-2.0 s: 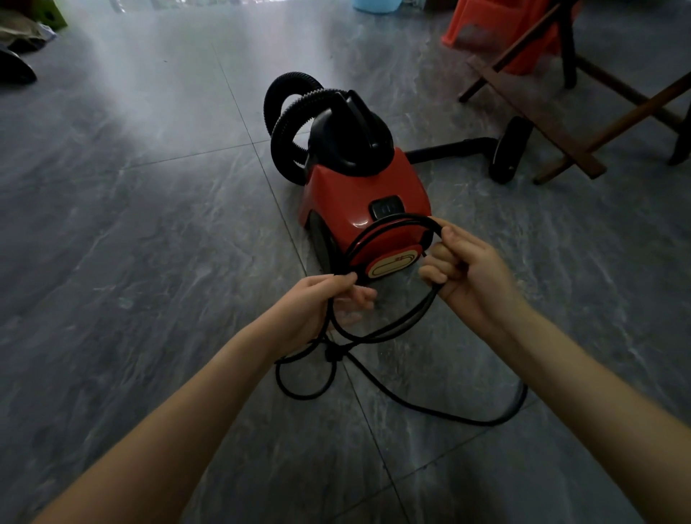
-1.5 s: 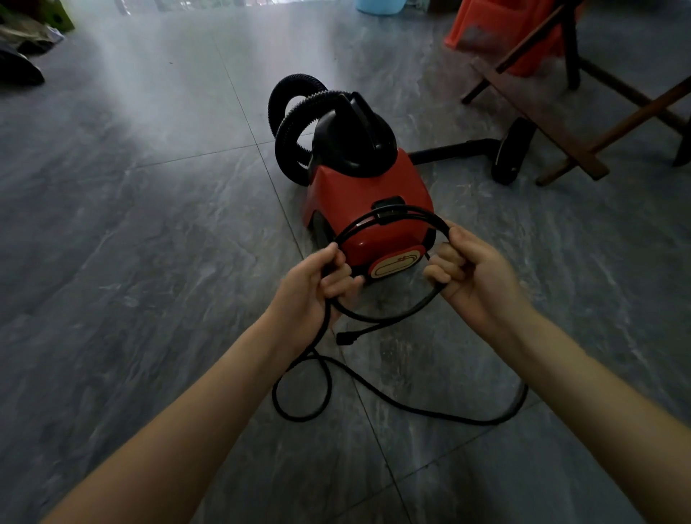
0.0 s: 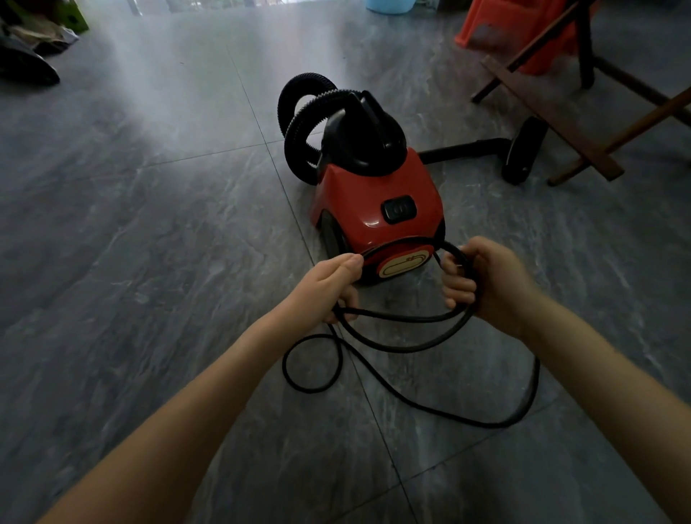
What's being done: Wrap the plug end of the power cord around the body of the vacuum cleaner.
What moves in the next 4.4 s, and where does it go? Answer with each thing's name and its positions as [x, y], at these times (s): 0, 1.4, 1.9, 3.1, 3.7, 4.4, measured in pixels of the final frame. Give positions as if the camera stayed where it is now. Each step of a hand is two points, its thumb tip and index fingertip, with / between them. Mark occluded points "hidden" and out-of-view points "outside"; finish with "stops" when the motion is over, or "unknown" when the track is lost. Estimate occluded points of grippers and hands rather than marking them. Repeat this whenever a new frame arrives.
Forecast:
black power cord with plug: [408, 319] [408, 351] [408, 360] [407, 362] [413, 364] [419, 361]
left hand: [359, 254]/[356, 282] [384, 302]/[359, 295] [388, 309]/[366, 301] [361, 311]/[336, 324] [394, 337]/[366, 325] [385, 323]/[359, 307]
right hand: [455, 249]/[455, 271] [403, 286]/[406, 312] [394, 275]/[396, 311] [401, 277]/[406, 303] [413, 285]/[417, 309] [428, 281]/[431, 302]

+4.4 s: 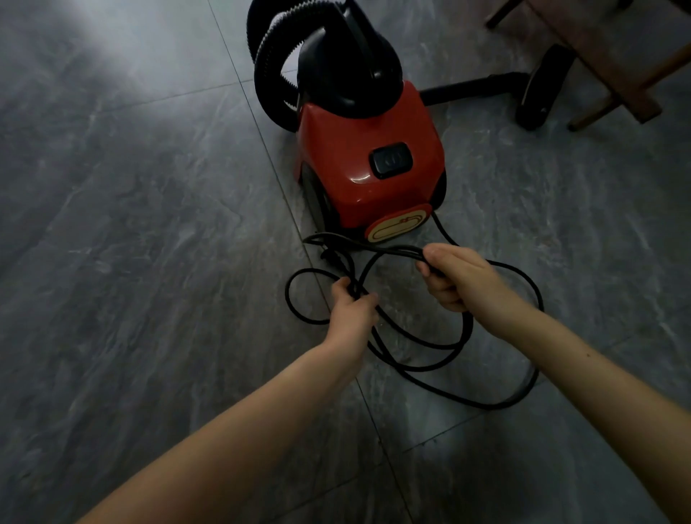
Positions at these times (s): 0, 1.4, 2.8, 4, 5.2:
black power cord with plug: [410, 337] [406, 322] [410, 326] [398, 357] [397, 327]
left hand: [374, 293]/[347, 275] [356, 214]/[369, 230] [356, 216]/[354, 182] [388, 229]/[376, 221] [404, 224]/[395, 255]
right hand: [424, 248]/[426, 273] [461, 206]/[448, 242] [435, 213]/[438, 238] [392, 239]/[389, 221] [391, 249]/[393, 257]

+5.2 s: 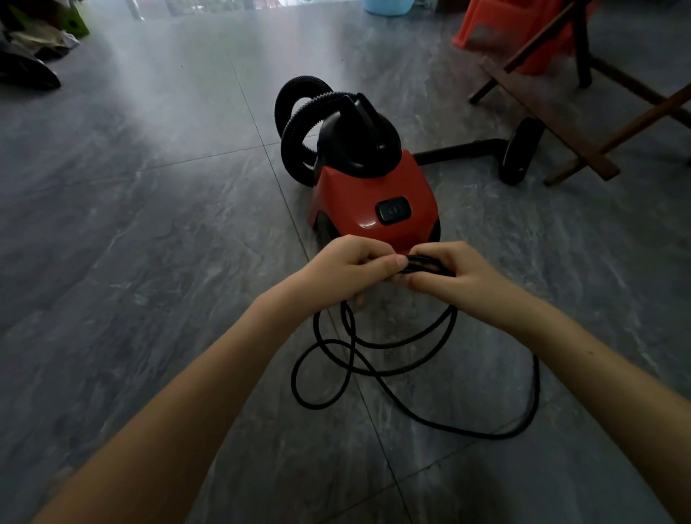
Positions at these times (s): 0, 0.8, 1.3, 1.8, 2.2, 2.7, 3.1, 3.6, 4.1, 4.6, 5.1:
black power cord with plug: [402, 342] [404, 315] [398, 314] [399, 322] [404, 332] [401, 326] [399, 328] [407, 323] [412, 319] [413, 345] [418, 349]
left hand: [405, 259]/[399, 283] [365, 244]/[367, 268] [360, 233]/[360, 260] [378, 263]/[372, 276] [395, 282]/[383, 283] [395, 286]/[384, 294] [392, 285]/[373, 302] [385, 315]/[377, 305] [371, 281]/[377, 288] [365, 293]/[375, 295] [380, 291]/[385, 287]
right hand: [395, 279]/[397, 286] [445, 238]/[449, 252] [440, 254]/[455, 269] [423, 282]/[434, 286] [403, 321]/[429, 320] [423, 279]/[433, 298] [407, 307]/[431, 316] [423, 286]/[424, 298] [432, 283]/[456, 295] [394, 328]/[414, 325] [387, 298]/[411, 314]

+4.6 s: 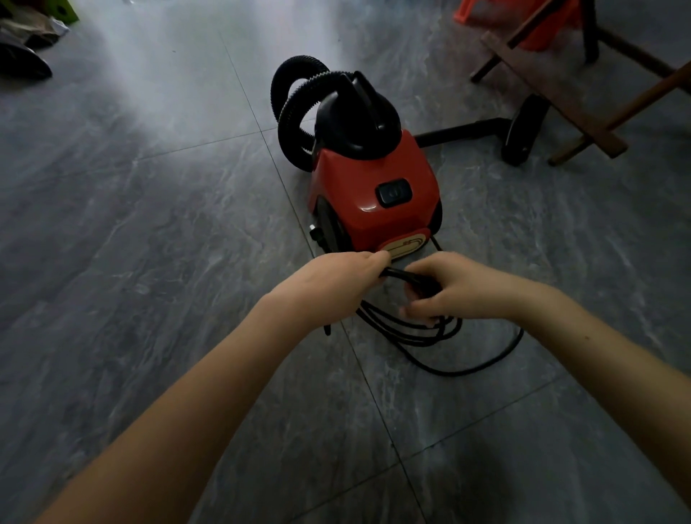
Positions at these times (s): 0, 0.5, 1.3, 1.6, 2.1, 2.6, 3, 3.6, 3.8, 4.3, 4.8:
black power cord with plug: [416, 326] [420, 330] [417, 314] [416, 311] [443, 308] [494, 276] [490, 274] [447, 269] [445, 267] [439, 222] [432, 215]
left hand: [367, 276]/[376, 278] [381, 274]/[387, 269] [307, 246]/[321, 245] [323, 240]/[335, 240] [369, 257]/[378, 254] [378, 220]/[382, 251] [448, 238]/[447, 201] [413, 235]/[372, 253] [417, 236]/[406, 217] [393, 248]/[399, 235] [404, 223]/[419, 201]
right hand: [396, 310]/[416, 306] [389, 280]/[413, 295] [442, 250]/[477, 287] [440, 247]/[476, 281] [470, 245]/[518, 282] [578, 211]/[611, 272] [560, 196]/[599, 262] [509, 177]/[528, 243] [508, 181]/[524, 246] [474, 202]/[498, 255] [485, 203]/[502, 250]

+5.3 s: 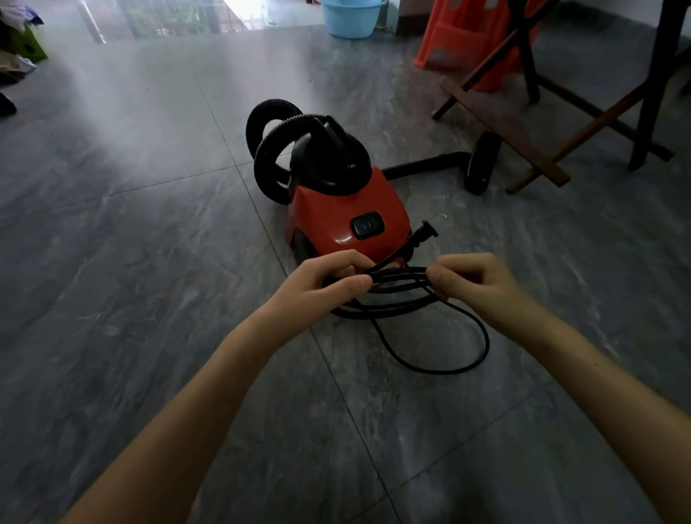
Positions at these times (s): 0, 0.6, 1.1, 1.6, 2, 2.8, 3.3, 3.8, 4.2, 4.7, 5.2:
black power cord with plug: [399, 305] [386, 317] [379, 340] [371, 332] [370, 326] [402, 285] [411, 300] [401, 308] [392, 317] [379, 318] [385, 335]
left hand: [374, 275]/[384, 272] [387, 298]/[390, 300] [375, 289]/[369, 290] [368, 269]/[360, 285] [379, 280]/[367, 291] [348, 261]/[350, 274] [383, 282]/[369, 247] [370, 273]/[369, 278] [356, 273]/[356, 275] [337, 248]/[328, 273] [398, 276]/[391, 292]
right hand: [425, 265]/[448, 297] [383, 330]/[379, 320] [397, 279]/[422, 304] [392, 288]/[404, 308] [374, 303]/[385, 317] [450, 223]/[475, 257] [439, 219]/[462, 263] [436, 239]/[457, 274] [407, 284]/[433, 304] [404, 286]/[409, 286] [377, 290]/[397, 302]

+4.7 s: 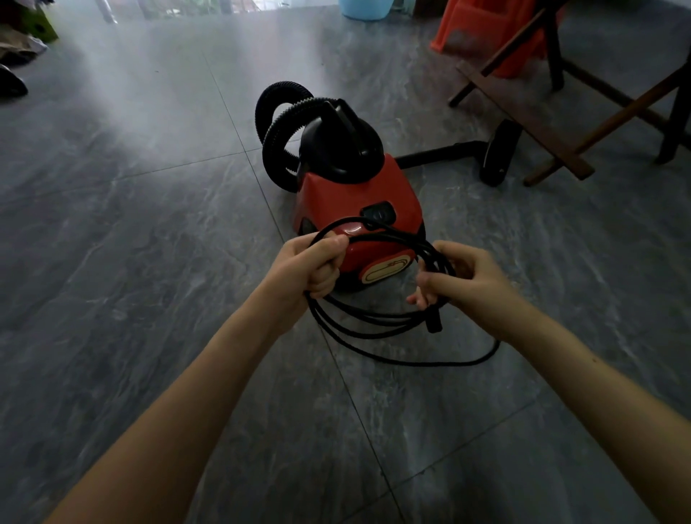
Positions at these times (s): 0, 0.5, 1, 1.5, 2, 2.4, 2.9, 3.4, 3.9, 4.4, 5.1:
black power cord with plug: [389, 313] [394, 331] [389, 314] [379, 322] [385, 324] [386, 322] [379, 323] [381, 332] [386, 326] [382, 318] [384, 312]
left hand: [346, 239]/[337, 264] [410, 270]/[402, 287] [384, 259]/[376, 276] [380, 288]/[370, 298] [381, 324]/[370, 311] [367, 289]/[368, 291] [375, 299]/[387, 300] [389, 307]/[384, 307] [372, 299]/[346, 273] [360, 287]/[366, 279] [365, 276]/[354, 267]
right hand: [415, 280]/[420, 280] [387, 284]/[408, 297] [420, 264]/[447, 289] [401, 309]/[400, 301] [393, 294]/[406, 314] [419, 264]/[437, 290] [394, 327]/[402, 305] [384, 317]/[400, 326] [409, 281]/[434, 300] [405, 280]/[417, 298] [412, 278]/[419, 291]

